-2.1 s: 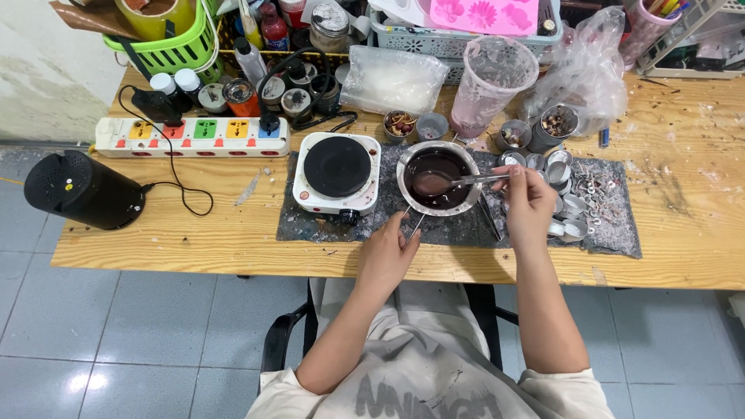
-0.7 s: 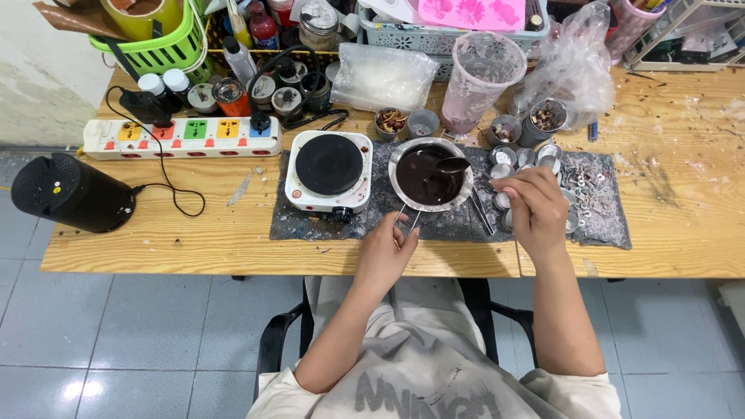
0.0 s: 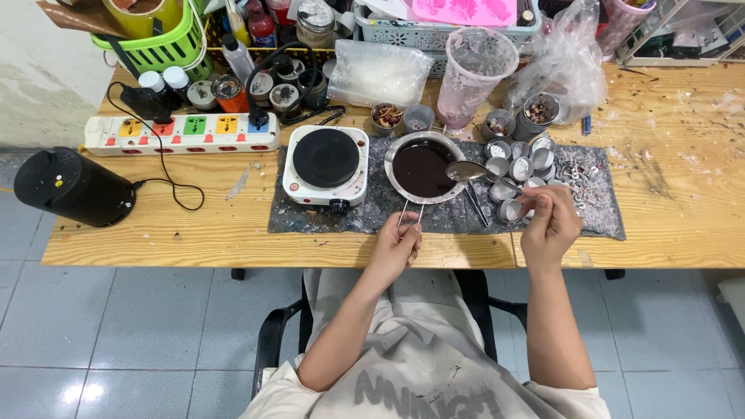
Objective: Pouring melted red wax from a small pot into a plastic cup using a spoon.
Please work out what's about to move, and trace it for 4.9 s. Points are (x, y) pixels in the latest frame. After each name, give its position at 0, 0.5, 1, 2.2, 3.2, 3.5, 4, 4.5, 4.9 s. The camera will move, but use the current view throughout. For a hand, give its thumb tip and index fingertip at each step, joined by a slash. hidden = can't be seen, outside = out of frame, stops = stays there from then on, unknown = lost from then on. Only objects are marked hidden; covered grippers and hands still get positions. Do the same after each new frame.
metal spoon: (489, 177) (495, 175) (466, 165) (455, 162) (462, 180) (457, 172) (444, 175) (444, 181) (436, 187)
left hand: (419, 227)/(419, 220) (422, 224)/(424, 216) (410, 215)/(428, 220) (408, 206)/(427, 225) (416, 214)/(430, 226) (401, 207)/(424, 228) stops
right hand: (542, 191)/(527, 189) (544, 194)/(529, 193) (485, 158)/(479, 158) (480, 144)/(466, 153) (493, 163)/(476, 172) (509, 161)/(490, 165) (454, 171)/(448, 165) (451, 182)/(450, 176) (444, 191)/(443, 185)

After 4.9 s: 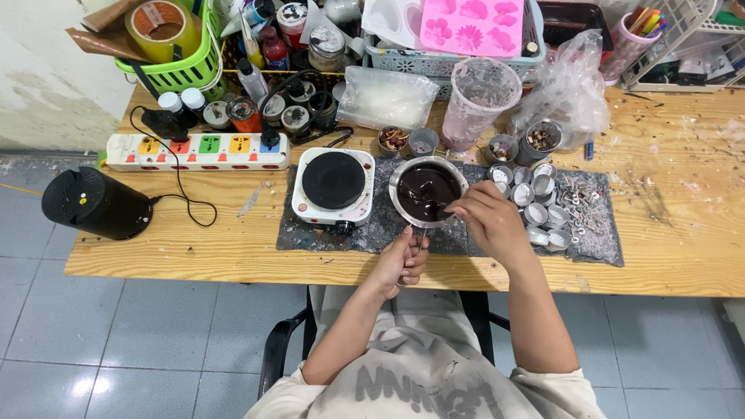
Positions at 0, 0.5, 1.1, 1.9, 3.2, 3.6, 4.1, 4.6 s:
metal spoon: (443, 208) (440, 208) (446, 209) (454, 197) (443, 197) (464, 199) (467, 206) (469, 192)
right hand: (452, 212)/(451, 207) (450, 212)/(448, 206) (456, 215)/(454, 210) (459, 215)/(460, 207) (451, 219)/(451, 209) (473, 215)/(473, 210) (493, 193)/(477, 198) (520, 180)/(503, 185)

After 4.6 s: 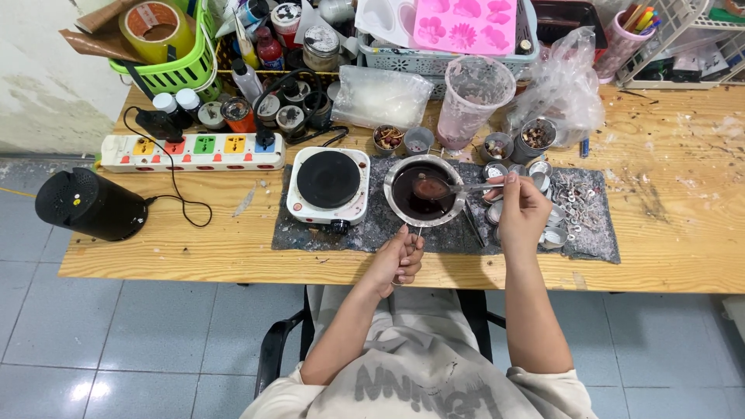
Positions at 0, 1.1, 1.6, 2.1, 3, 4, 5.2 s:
metal spoon: (461, 189) (446, 199) (455, 196) (448, 207) (452, 220) (456, 211) (452, 224)
left hand: (403, 225)/(417, 248) (404, 225)/(418, 249) (404, 225)/(419, 248) (403, 224)/(418, 248) (415, 241)/(429, 242) stops
right hand: (511, 175)/(494, 181) (490, 184)/(474, 189) (507, 184)/(489, 188) (486, 199)/(474, 200) (479, 240)/(475, 238) (498, 214)/(485, 217) (470, 239)/(466, 237)

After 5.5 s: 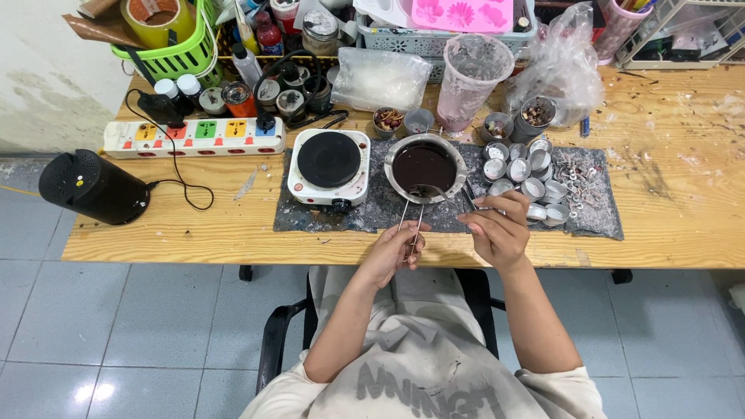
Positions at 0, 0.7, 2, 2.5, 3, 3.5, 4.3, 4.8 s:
metal spoon: (449, 203) (467, 187) (462, 171) (453, 173) (462, 173) (448, 175) (442, 183) (441, 172)
left hand: (414, 228)/(428, 230) (415, 229)/(429, 232) (403, 214)/(422, 230) (404, 217)/(426, 234) (405, 219)/(426, 236) (404, 220)/(423, 238) (405, 220)/(424, 238) (415, 224)/(434, 223)
right hand: (465, 218)/(461, 216) (528, 180)/(508, 185) (477, 170)/(472, 170) (504, 153)/(487, 160) (477, 169)/(475, 170) (499, 151)/(482, 160) (454, 178)/(451, 179) (456, 170)/(453, 169)

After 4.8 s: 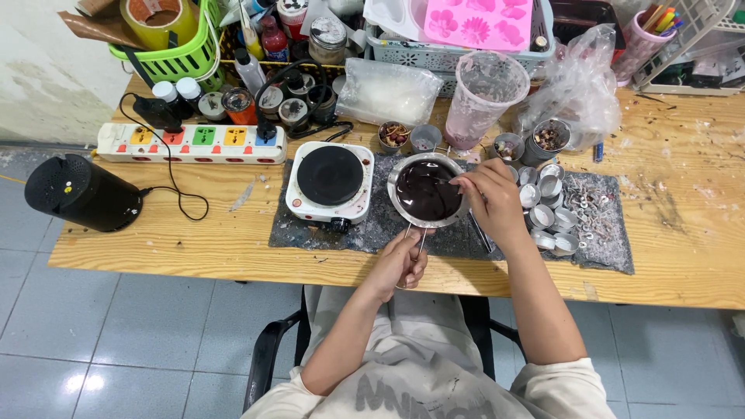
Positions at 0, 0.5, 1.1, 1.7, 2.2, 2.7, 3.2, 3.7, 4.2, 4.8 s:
small steel melting pot with wire handle: (428, 191) (428, 188) (428, 188) (426, 189) (427, 188) (426, 189) (425, 191) (426, 191) (412, 173) (408, 60)
metal spoon: (445, 182) (446, 179) (444, 188) (466, 197) (466, 197) (466, 197) (466, 197) (466, 197) (460, 182) (466, 42)
large clear wax-stained plastic cup: (481, 99) (481, 99) (481, 99) (481, 99) (475, 99) (470, 111) (462, 111) (459, 105) stops
left hand: (415, 233)/(434, 233) (413, 233)/(432, 246) (414, 226)/(430, 238) (407, 220)/(423, 246) (405, 217)/(419, 243) (405, 218)/(418, 243) (406, 219)/(418, 243) (404, 221)/(417, 248) (385, 207)/(399, 233) (387, 98)/(402, 129)
right hand: (459, 181)/(457, 179) (456, 183)/(457, 178) (456, 189)/(455, 184) (477, 179)/(477, 177) (478, 117)/(499, 99) (468, 132)/(492, 124) (457, 133)/(486, 116) (474, 132)/(510, 93) (471, 195)/(469, 177) (494, 20)/(481, 21)

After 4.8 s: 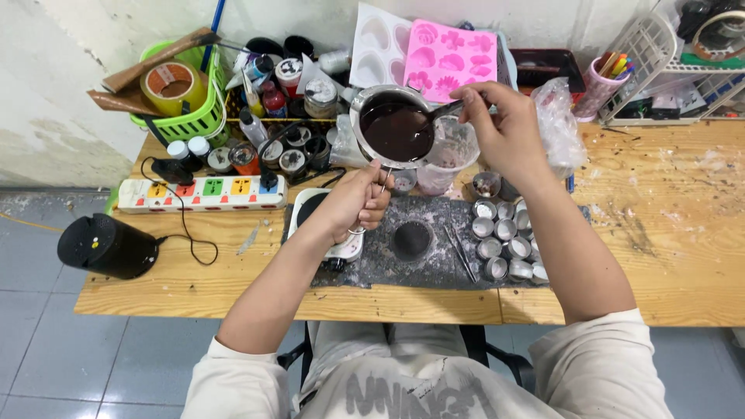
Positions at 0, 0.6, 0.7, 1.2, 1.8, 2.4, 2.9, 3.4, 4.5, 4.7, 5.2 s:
small steel melting pot with wire handle: (393, 126) (402, 106) (402, 105) (399, 106) (413, 104) (440, 104) (442, 101) (433, 100) (359, 121) (336, 163) (334, 202)
metal spoon: (445, 109) (488, 88) (492, 93) (491, 115) (489, 131) (492, 140) (495, 141) (492, 137) (489, 145) (459, 152) (367, 205)
left hand: (376, 160)/(390, 186) (388, 135)/(398, 158) (388, 134)/(397, 158) (388, 137)/(395, 160) (405, 140)/(403, 169) (422, 155)/(409, 164) (422, 153)/(406, 159) (413, 148)/(404, 161) (334, 161)/(356, 186) (314, 204)/(336, 225) (315, 238)/(335, 256)
right hand: (467, 95)/(455, 94) (536, 69)/(523, 70) (539, 77)/(525, 77) (529, 103)/(518, 101) (521, 124)/(509, 123) (521, 139)/(511, 134) (528, 142)/(517, 136) (523, 145)/(514, 139) (549, 148)/(534, 145) (523, 153)/(506, 151) (397, 197)/(385, 193)

